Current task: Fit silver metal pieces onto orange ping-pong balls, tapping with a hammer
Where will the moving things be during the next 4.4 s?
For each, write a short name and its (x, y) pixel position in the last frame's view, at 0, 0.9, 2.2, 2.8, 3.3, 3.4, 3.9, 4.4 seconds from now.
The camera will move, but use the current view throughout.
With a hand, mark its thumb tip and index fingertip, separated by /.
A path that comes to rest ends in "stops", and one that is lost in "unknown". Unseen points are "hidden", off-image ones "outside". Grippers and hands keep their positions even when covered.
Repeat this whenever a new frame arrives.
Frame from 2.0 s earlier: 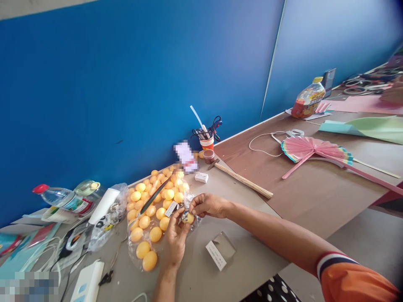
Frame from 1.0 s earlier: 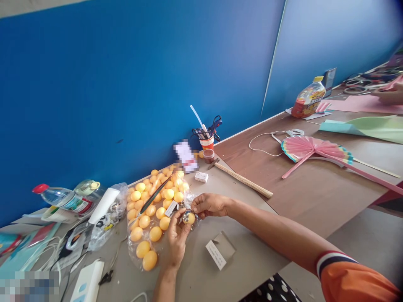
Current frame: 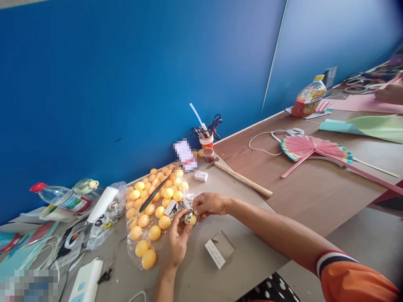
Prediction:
orange ping-pong ball studded with silver pieces: (190, 218) (175, 214) (172, 217) (174, 217) (176, 216) (177, 216) (178, 217) (180, 218)
wooden-handled hammer: (239, 177) (239, 177) (208, 192) (198, 210) (198, 212) (197, 212) (197, 212) (199, 215)
left hand: (191, 222)/(188, 211) (175, 216)/(171, 208) (178, 217)/(169, 210) (179, 220)/(173, 208) unknown
right hand: (192, 218)/(196, 213) (209, 175)/(208, 173) (198, 190)/(200, 194) (189, 207)/(199, 211) (190, 211)/(200, 214) (190, 210)/(200, 213) (188, 211)/(199, 213) (187, 213)/(200, 214)

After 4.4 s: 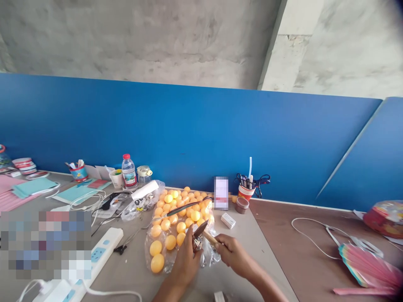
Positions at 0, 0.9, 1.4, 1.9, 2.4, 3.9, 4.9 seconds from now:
orange ping-pong ball studded with silver pieces: (198, 243) (196, 237) (196, 238) (190, 236) (189, 238) (193, 240) hidden
wooden-handled hammer: (225, 252) (225, 250) (226, 249) (242, 239) (248, 247) stops
left hand: (200, 249)/(194, 225) (198, 242)/(195, 227) (200, 244)/(198, 232) (195, 233)/(193, 230) (192, 229)/(192, 234) (197, 233)/(196, 235) unknown
right hand: (212, 242)/(222, 252) (214, 240)/(223, 251) (215, 242)/(223, 251) (228, 227)/(226, 229) (230, 231)/(228, 230) (214, 244)/(213, 244) (211, 239)/(208, 237)

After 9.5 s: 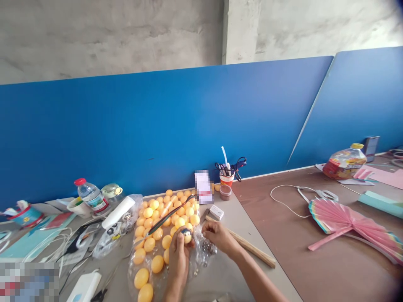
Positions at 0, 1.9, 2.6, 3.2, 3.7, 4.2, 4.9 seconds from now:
right hand: (204, 236)/(205, 236) (198, 240)/(199, 241) (197, 242)/(199, 243) (195, 241)/(199, 242) (203, 240)/(202, 240) (210, 242)/(205, 244) (200, 232)/(201, 235)

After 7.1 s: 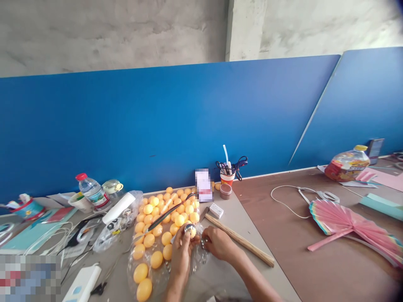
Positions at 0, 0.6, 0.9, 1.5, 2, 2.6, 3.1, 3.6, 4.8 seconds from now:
right hand: (209, 246)/(204, 245) (202, 230)/(203, 233) (202, 227)/(205, 231) (197, 234)/(200, 235) (198, 234)/(201, 237) (198, 235)/(204, 235) (197, 233)/(203, 233) (206, 232)/(206, 231) (200, 227)/(204, 232)

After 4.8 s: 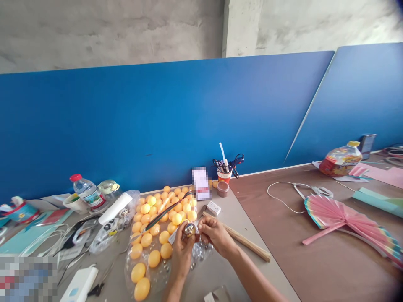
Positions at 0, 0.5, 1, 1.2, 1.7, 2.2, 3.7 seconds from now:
right hand: (197, 225)/(201, 230) (195, 233)/(197, 233) (194, 234)/(198, 236) (194, 235)/(199, 236) (198, 237)/(201, 235) (207, 241)/(203, 239) (205, 234)/(204, 233)

